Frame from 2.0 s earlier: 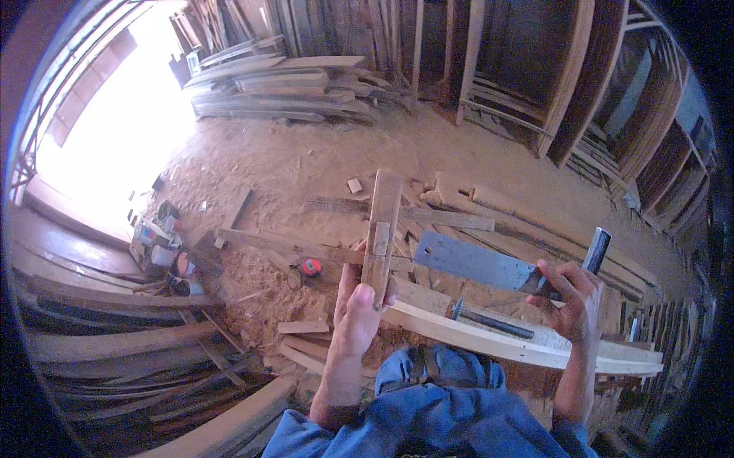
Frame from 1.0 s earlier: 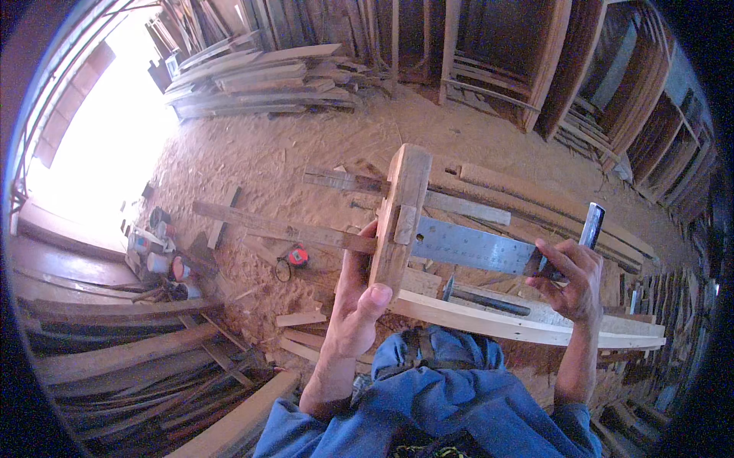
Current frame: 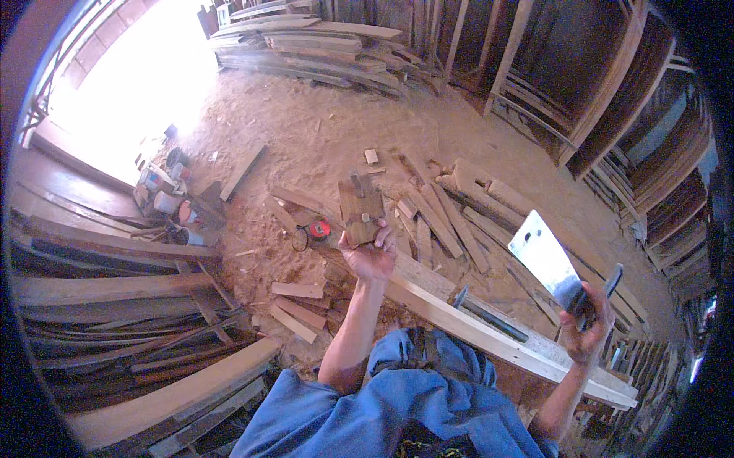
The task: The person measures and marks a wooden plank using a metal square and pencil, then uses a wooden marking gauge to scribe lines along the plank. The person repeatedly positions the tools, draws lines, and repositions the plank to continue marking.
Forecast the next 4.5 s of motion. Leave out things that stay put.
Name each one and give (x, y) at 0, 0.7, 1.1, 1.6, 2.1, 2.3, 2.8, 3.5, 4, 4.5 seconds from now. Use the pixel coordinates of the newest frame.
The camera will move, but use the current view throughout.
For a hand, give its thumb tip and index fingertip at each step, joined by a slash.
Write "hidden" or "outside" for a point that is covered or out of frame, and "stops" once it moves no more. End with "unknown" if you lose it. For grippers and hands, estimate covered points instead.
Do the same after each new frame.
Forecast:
wooden marking gauge: (362, 211) (432, 232) (443, 233) (451, 235) (452, 238) (452, 237) (451, 237) (458, 233) stops
metal try square: (555, 270) (501, 280) (506, 282) (508, 285) stops
left hand: (340, 231)/(369, 214) (411, 271)/(409, 231) (422, 273)/(418, 238) (436, 280)/(422, 233) (440, 289)/(421, 240) (441, 290)/(420, 241) (443, 288)/(419, 242) (447, 282)/(422, 232) (453, 275)/(432, 235) (450, 273)/(433, 235)
right hand: (559, 315)/(583, 285) (520, 310)/(534, 275) (522, 310)/(535, 274) (526, 314)/(539, 277) (526, 314)/(539, 279) (525, 315)/(536, 280) (525, 314)/(538, 279) (527, 312)/(539, 278) stops

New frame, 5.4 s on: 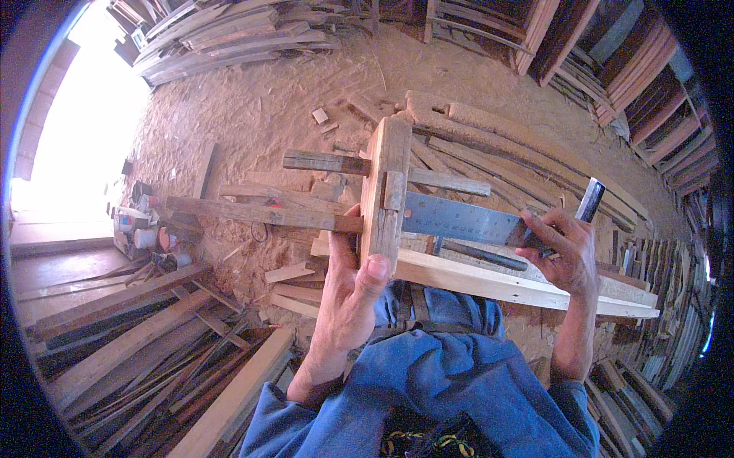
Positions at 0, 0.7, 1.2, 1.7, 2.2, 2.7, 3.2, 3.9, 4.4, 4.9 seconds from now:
wooden marking gauge: (387, 195) (281, 224) (341, 326) (366, 362) (380, 356) (374, 359) (360, 353) (259, 316) (235, 272) (245, 291)
metal try square: (486, 226) (495, 159) (347, 191) (354, 205) (325, 228) (329, 222) stops
dark-handled hammer: (477, 253) (477, 253) (477, 253) (477, 253) (477, 253) (477, 253) (487, 255) (460, 191) (291, 282) (341, 177)
left hand: (374, 260)/(363, 202) (269, 261)/(287, 239) (333, 349)/(335, 337) (364, 372)/(354, 385) (367, 364)/(383, 360) (383, 364)/(372, 361) (364, 351)/(354, 350) (245, 331)/(245, 314) (209, 295)/(217, 262) (226, 309)/(229, 279)
right hand: (518, 254)/(521, 213) (504, 212)/(511, 180) (354, 207)/(356, 184) (366, 208)/(361, 195) (332, 219)/(321, 211) (319, 217)/(303, 217) (483, 253)/(482, 238) (458, 224)/(453, 213) (340, 311)/(337, 293) (364, 222)/(362, 197)

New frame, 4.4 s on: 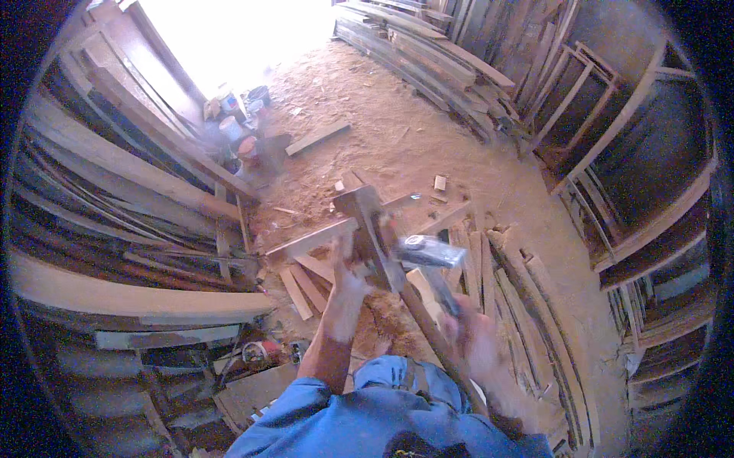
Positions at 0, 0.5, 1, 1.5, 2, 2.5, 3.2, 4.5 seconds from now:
wooden marking gauge: (369, 238) (334, 254) (306, 300) (376, 288) (516, 353) (490, 380) (481, 366) outside
dark-handled hammer: (438, 284) (507, 251) (432, 257) (436, 265) stops
long pale wooden plank: (453, 361) (453, 361) (453, 361) (453, 361) (453, 361) (508, 428) (510, 426) (508, 403)
left hand: (330, 232)/(361, 218) (306, 250)/(330, 234) (288, 302)/(302, 289) (346, 289)/(366, 275) (477, 362)/(465, 347) (496, 413)/(466, 390) (497, 418)/(471, 395) (468, 375)/(468, 366)
right hand: (445, 327)/(446, 314) (497, 286)/(498, 271) (436, 264)/(434, 252) (467, 306)/(468, 273) (519, 375)/(512, 358) (497, 392)/(494, 372) (487, 382)/(485, 360) outside

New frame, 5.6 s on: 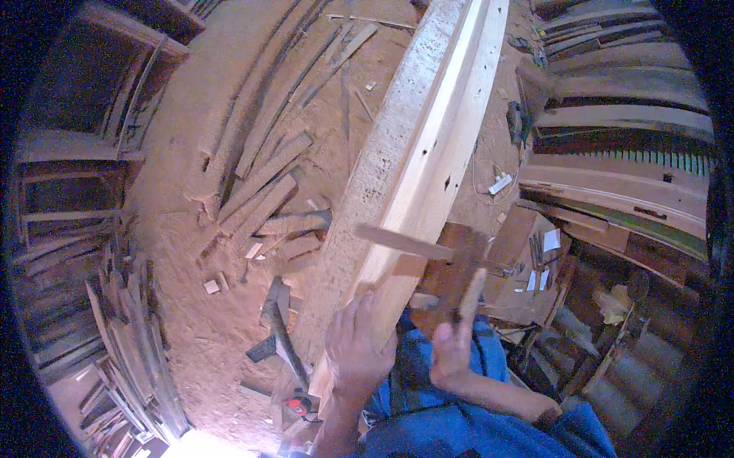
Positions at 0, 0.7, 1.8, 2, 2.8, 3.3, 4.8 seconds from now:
wooden marking gauge: (454, 281) (430, 291) (605, 266) (632, 195) outside (314, 272) (307, 406)
long pale wooden plank: (438, 172) (439, 176) (434, 189) (437, 183) (433, 175) (397, 221) (382, 229)
left hand: (389, 329)/(369, 292) (388, 330)/(370, 288) (392, 322)/(369, 283) (403, 316)/(367, 284) (392, 354)/(371, 378) (384, 312)/(372, 341) (355, 293)/(357, 346)
right hand: (442, 325)/(464, 287) (415, 305)/(440, 262) (619, 269)/(608, 245) (646, 213)/(634, 182) outside (346, 256)/(316, 246) (322, 395)/(301, 389)

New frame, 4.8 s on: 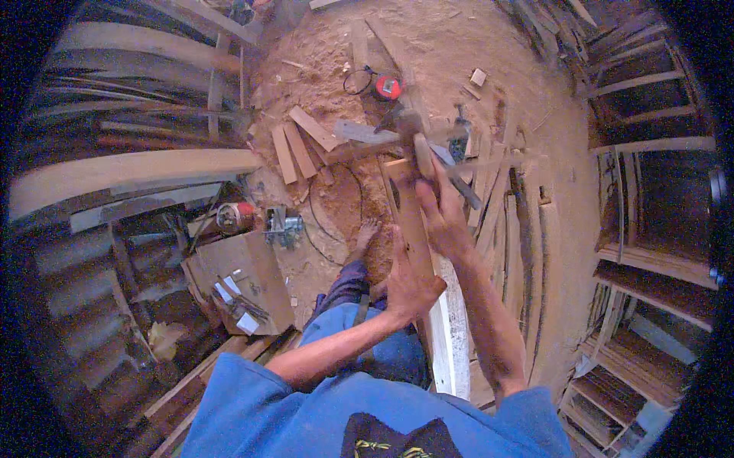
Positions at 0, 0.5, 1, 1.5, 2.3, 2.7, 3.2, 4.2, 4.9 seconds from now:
wooden marking gauge: (415, 149) (421, 180) (431, 206) (513, 222) outside (362, 382) (405, 307) (410, 330) (414, 334)
long pale wooden plank: (434, 309) (431, 321) (432, 328) (436, 316) (441, 348) (438, 360) (429, 348) (433, 359) (434, 357)
left hand: (435, 278)/(402, 231) (435, 276)/(411, 229) (438, 278)/(407, 232) (433, 278)/(395, 216) (405, 228)/(428, 217) (406, 282)/(433, 280) (414, 263)/(432, 288) (402, 260)/(432, 287) (406, 260)/(433, 285)
right hand: (420, 194)/(429, 163) (422, 209)/(432, 178) (424, 211)/(434, 180) (520, 256)/(510, 235) outside (343, 376)/(349, 372) (402, 281)/(393, 311) (407, 300)/(397, 327) (414, 304)/(402, 324)

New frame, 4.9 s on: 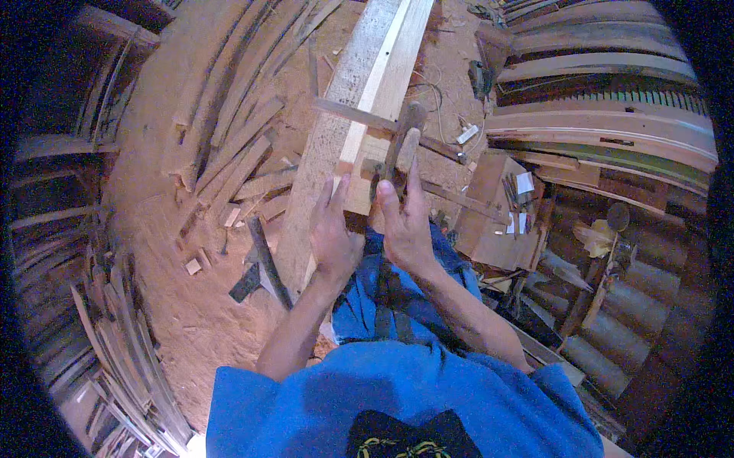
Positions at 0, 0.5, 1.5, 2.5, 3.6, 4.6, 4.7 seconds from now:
wooden marking gauge: (403, 149) (474, 170) (518, 191) (541, 47) outside outside outside
long pale wooden plank: (393, 74) (391, 77) (376, 114) outside outside outside outside
left hand: (357, 216)/(346, 179) (363, 219)/(340, 186) (351, 245)/(323, 228) (384, 24)/(356, 15) outside outside outside
right hand: (381, 195)/(406, 163) (473, 190)/(458, 178) (533, 188)/(519, 178) (565, 60)/(546, 46) outside outside outside

